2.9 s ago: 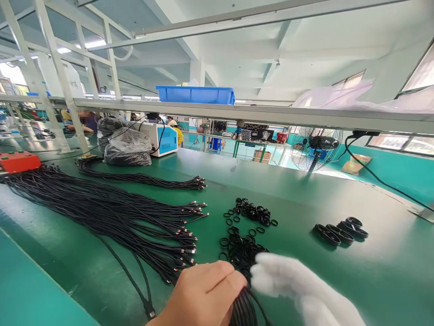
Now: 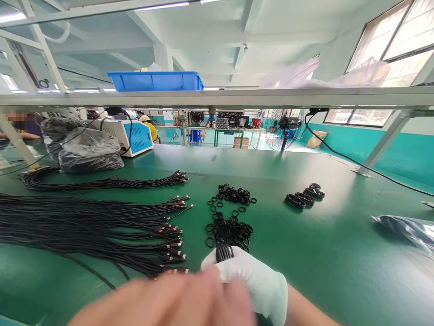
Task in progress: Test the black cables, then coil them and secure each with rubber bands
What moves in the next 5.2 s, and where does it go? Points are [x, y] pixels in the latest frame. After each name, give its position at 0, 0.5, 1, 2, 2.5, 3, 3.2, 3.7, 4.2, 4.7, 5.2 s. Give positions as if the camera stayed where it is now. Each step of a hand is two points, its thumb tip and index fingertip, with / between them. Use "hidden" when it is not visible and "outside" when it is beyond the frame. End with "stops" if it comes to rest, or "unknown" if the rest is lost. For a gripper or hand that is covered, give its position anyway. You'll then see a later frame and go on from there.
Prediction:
black cable: [224, 254] [240, 257] [252, 238] [228, 256] [229, 258] [224, 251] [232, 252] [243, 254] [236, 258] [221, 257] [220, 251]
black rubber band: hidden hidden hidden hidden [227, 265] [223, 256] [221, 253] [227, 263] [234, 257] [219, 252] hidden
right hand: [214, 276]/[208, 272] [228, 251]/[219, 250] [242, 225]/[240, 225] [225, 268]/[221, 250] [216, 285]/[219, 231] [221, 278]/[216, 248] [229, 279]/[222, 251] [242, 289]/[228, 251] [236, 285]/[215, 247] [228, 234]/[210, 252] [216, 273]/[211, 247]

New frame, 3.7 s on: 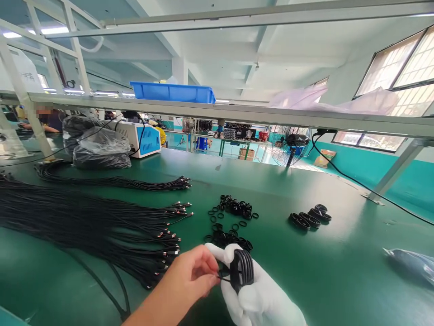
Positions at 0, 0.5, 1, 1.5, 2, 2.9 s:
black cable: [241, 271] [232, 273] [218, 271] [218, 263] [214, 273] [217, 271]
black rubber band: [224, 278] [232, 272] [216, 265] hidden hidden hidden
left hand: [217, 278]/[220, 278] [214, 264]/[219, 249] [221, 249]/[224, 249] [220, 265]/[213, 271] [201, 269]/[219, 261] [212, 273]/[211, 281]
right hand: [238, 308]/[226, 266] [232, 304]/[212, 260] [227, 248]/[208, 264] [212, 288]/[209, 259] [208, 317]/[202, 269] [217, 292]/[210, 272]

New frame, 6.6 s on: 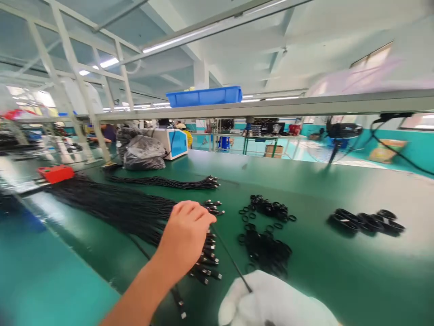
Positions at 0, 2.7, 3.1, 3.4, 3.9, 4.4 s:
black cable: [237, 270] [287, 259] [269, 293] [286, 271] [269, 290] [272, 258]
right hand: [244, 302]/[227, 308] [281, 231]/[276, 235] [274, 295]/[246, 290] [292, 268]/[269, 256] [272, 298]/[240, 288] [279, 247]/[259, 236]

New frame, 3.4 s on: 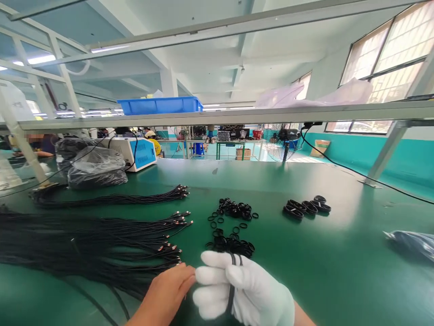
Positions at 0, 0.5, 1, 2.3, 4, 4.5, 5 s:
black cable: [233, 283] [223, 306] [230, 268] [210, 314] [228, 324] [217, 321] [214, 301]
right hand: [236, 278]/[220, 270] [221, 318]/[194, 314] [229, 256]/[215, 248] [201, 310]/[190, 313] outside unknown

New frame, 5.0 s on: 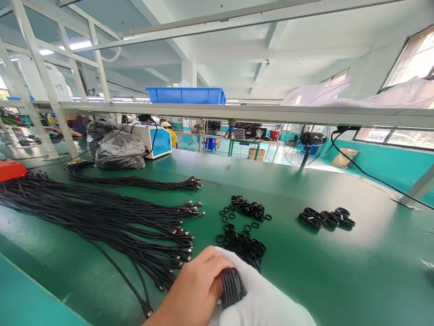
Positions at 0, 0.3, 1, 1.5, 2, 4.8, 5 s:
black cable: [231, 286] [232, 283] [225, 292] [227, 281] [237, 273] [249, 276] [248, 275]
left hand: [220, 274]/[237, 279] [225, 273]/[227, 267] [208, 279]/[231, 277] [212, 270]/[222, 260] [220, 241]/[221, 243] unknown
right hand: [221, 321]/[207, 276] [220, 318]/[208, 299] outside/[217, 324] [215, 314]/[213, 301] [224, 276]/[222, 267] [243, 316]/[235, 271] [251, 306]/[239, 267]

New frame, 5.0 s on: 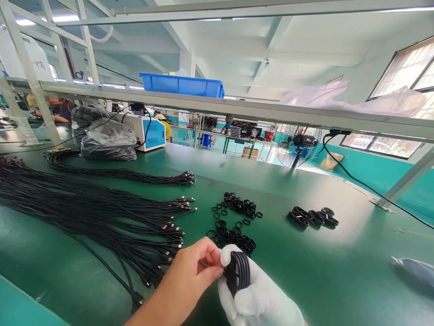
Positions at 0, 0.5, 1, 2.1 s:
black cable: [238, 273] [241, 274] [222, 263] [219, 270]
black rubber band: [226, 271] [240, 274] hidden hidden
left hand: [221, 267]/[220, 269] [221, 254]/[226, 242] [222, 241]/[220, 240] [205, 257]/[219, 256]
right hand: [241, 305]/[229, 265] [245, 300]/[215, 258] [219, 271]/[214, 244] [214, 301]/[207, 263]

